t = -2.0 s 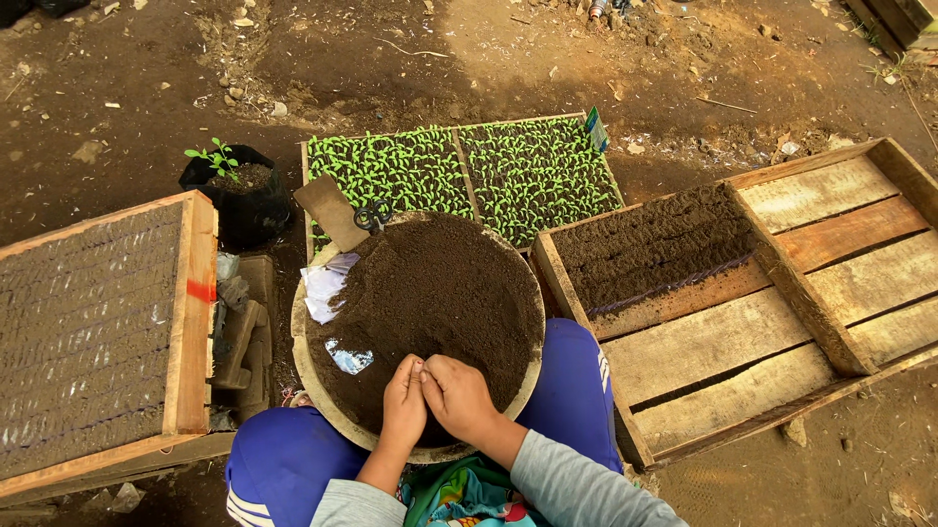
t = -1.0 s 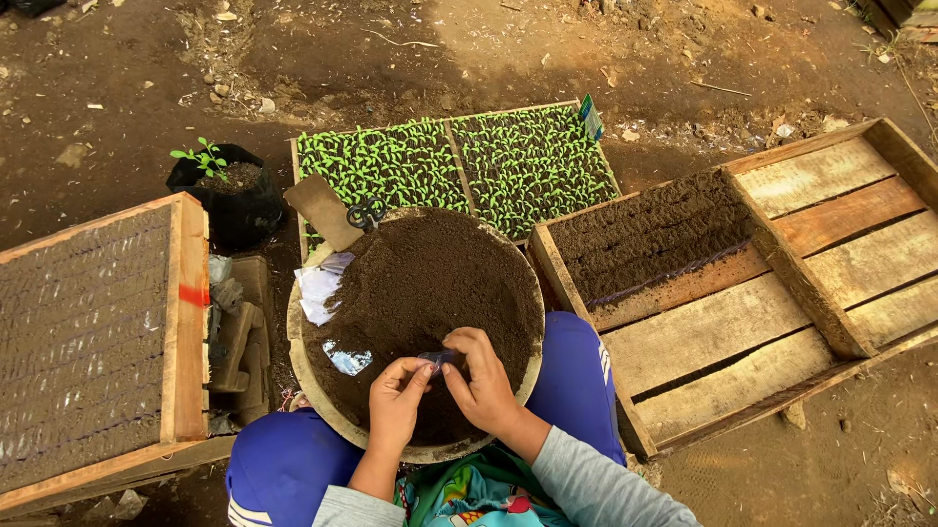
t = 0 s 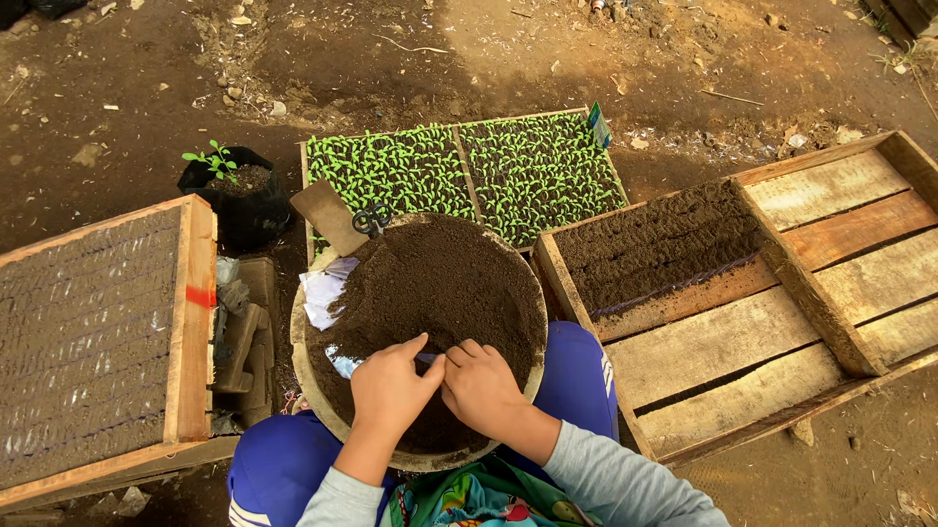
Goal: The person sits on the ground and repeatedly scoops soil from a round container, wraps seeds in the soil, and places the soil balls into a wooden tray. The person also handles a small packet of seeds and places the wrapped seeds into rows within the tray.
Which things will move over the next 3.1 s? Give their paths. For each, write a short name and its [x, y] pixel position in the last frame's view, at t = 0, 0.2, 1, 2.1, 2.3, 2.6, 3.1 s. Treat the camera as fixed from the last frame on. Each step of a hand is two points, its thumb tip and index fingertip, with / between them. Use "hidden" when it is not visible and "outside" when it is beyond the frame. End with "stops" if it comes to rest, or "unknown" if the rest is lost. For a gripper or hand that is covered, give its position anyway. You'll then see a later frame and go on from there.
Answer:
small purple plastic seedling bag: [427, 360] [430, 338] [424, 333] [434, 326] [434, 326] [436, 325] [422, 324]
left hand: [437, 359]/[426, 338] [418, 339]/[416, 331] [408, 322]/[411, 316] [428, 321]/[429, 323] [431, 319]/[433, 316] [431, 317]/[436, 313] [425, 319]/[424, 309]
right hand: [441, 381]/[444, 368] [439, 382]/[435, 347] [444, 249]/[431, 245] [431, 254]/[431, 270] [443, 263]/[439, 266] [450, 313]/[448, 302] [447, 260]/[443, 267]

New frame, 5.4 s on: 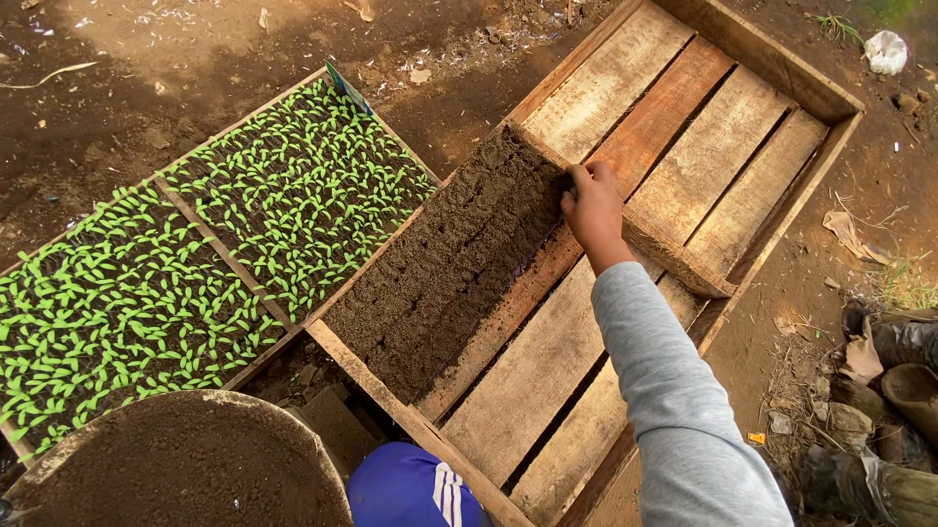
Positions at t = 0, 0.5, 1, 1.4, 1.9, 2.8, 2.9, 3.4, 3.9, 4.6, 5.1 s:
small purple plastic seedling bag: [566, 183] [564, 196] [550, 203] hidden hidden hidden hidden hidden hidden hidden hidden
right hand: [567, 197]/[570, 172] [579, 203]/[570, 191] [563, 214]/[557, 196] outside outside outside outside outside outside outside outside

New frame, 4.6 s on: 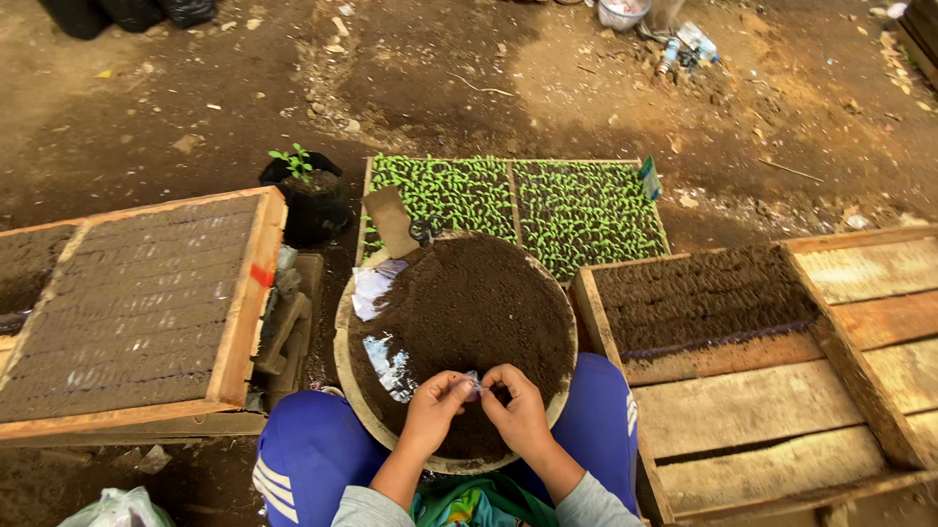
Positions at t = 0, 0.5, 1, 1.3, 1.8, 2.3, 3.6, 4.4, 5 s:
small purple plastic seedling bag: [471, 386] [473, 384] [472, 389] [469, 388] [461, 396] [421, 372] [428, 383] [466, 375] [477, 358]
left hand: [469, 384]/[474, 387] [463, 384]/[463, 388] [463, 389]/[464, 392] [462, 389]/[467, 391] [473, 394]/[464, 371] [407, 372]/[409, 374] [410, 383]/[416, 378] [459, 363]/[461, 358] [473, 354]/[471, 350]
right hand: [487, 391]/[486, 390] [490, 398]/[484, 385] [483, 406]/[482, 391] [475, 414]/[466, 398] [473, 418]/[476, 412] [486, 429]/[462, 401] [473, 363]/[464, 353] [505, 312]/[491, 306] [494, 276]/[481, 276]

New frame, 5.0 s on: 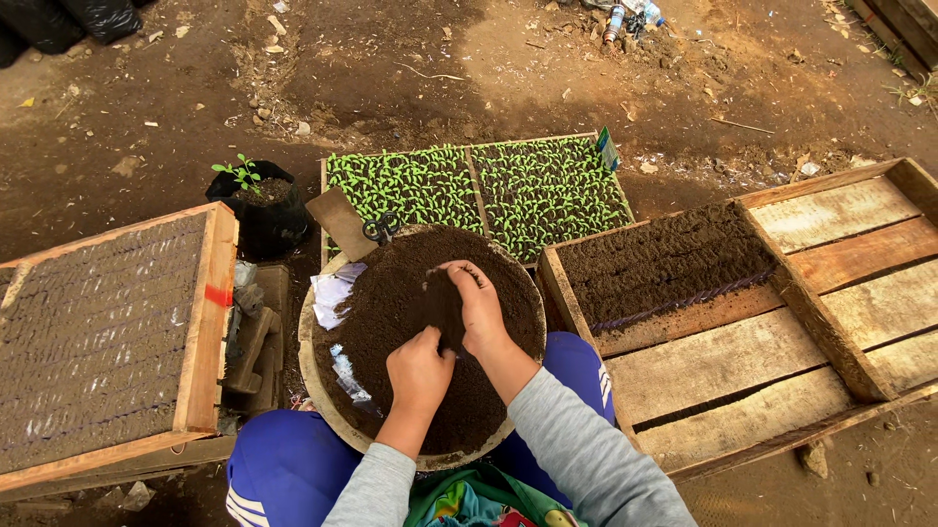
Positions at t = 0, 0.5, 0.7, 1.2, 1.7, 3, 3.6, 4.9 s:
small purple plastic seedling bag: [446, 351] [443, 347] [444, 348] [431, 345] [438, 339] [601, 333] hidden hidden
small purple plastic seedling bag: hidden hidden hidden hidden hidden hidden [428, 370] [436, 391]
left hand: [441, 348]/[439, 344] [434, 344]/[439, 338] [434, 345]/[439, 339] [429, 340]/[432, 334] [433, 346]/[437, 339] [370, 386]/[361, 389] [409, 369]/[418, 366] [428, 383]/[432, 385]
right hand: [449, 268]/[436, 270] [457, 295]/[456, 290] [459, 331]/[455, 313] [453, 280]/[449, 280] [451, 364]/[444, 319] [600, 335]/[605, 335] [542, 339]/[541, 311] [451, 381]/[450, 379]

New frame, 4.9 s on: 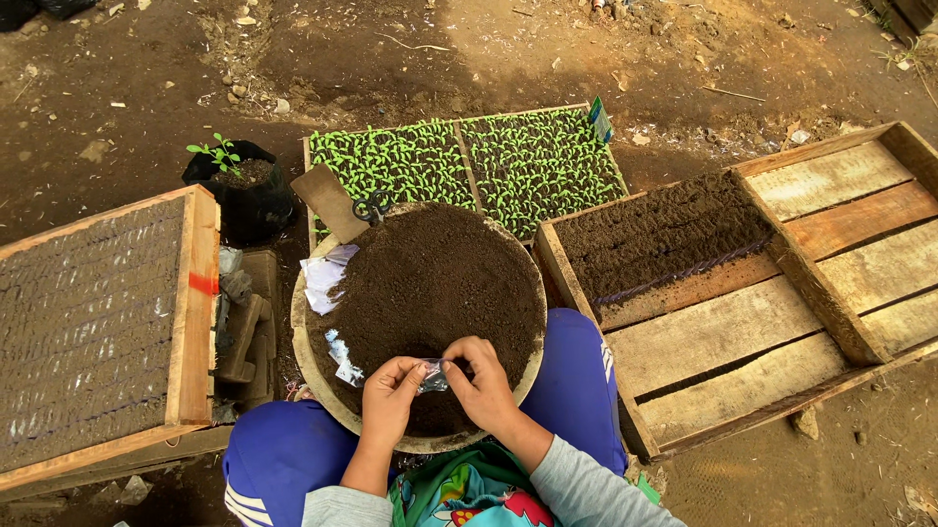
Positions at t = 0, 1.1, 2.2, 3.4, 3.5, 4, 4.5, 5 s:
small purple plastic seedling bag: [432, 375] [436, 376] [434, 327] [407, 326] [406, 323] [423, 328] [433, 323] [425, 321]
left hand: [424, 367]/[428, 369] [447, 377]/[434, 352] [420, 313]/[422, 308] [406, 319]/[409, 311] [406, 319]/[410, 312] [413, 319]/[415, 315] [420, 316]/[423, 313] [423, 319]/[421, 312]
right hand: [447, 365]/[446, 362] [444, 404]/[447, 388] [478, 243]/[450, 244] [437, 327]/[423, 321] [442, 327]/[435, 326] [458, 301]/[452, 279] [451, 320]/[450, 308] [426, 258]/[428, 264]

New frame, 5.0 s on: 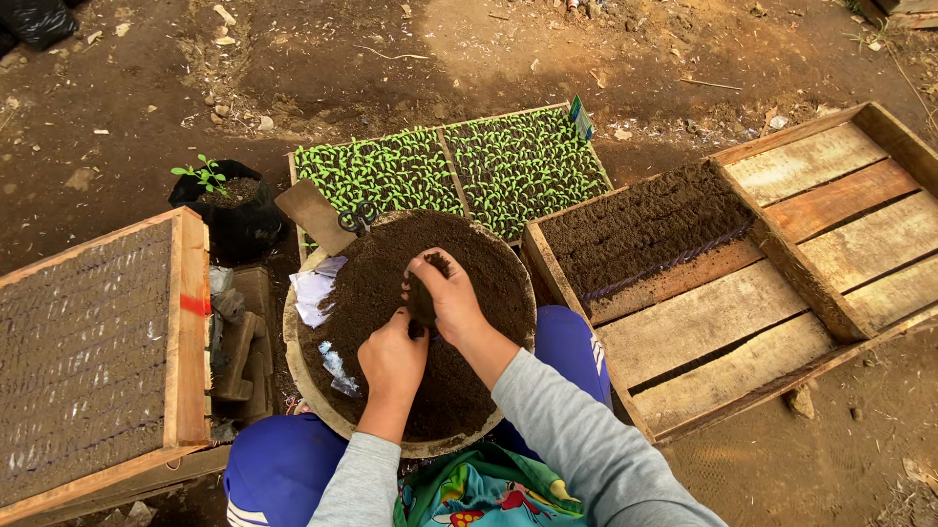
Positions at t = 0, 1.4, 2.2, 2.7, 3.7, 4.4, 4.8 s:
small purple plastic seedling bag: [416, 326] [411, 333] [610, 301] [584, 298] [588, 305] stops
left hand: [413, 325]/[412, 318] [401, 335]/[408, 327] [379, 353]/[374, 336] [342, 350]/[345, 336] [334, 357]/[339, 338] [415, 367]/[421, 365] [430, 377]/[429, 382]
right hand: [412, 264]/[414, 269] [436, 352]/[428, 309] [604, 309]/[612, 298] [580, 298]/[588, 303] [404, 421]/[396, 407] [435, 359]/[435, 358] [439, 369]/[426, 340]

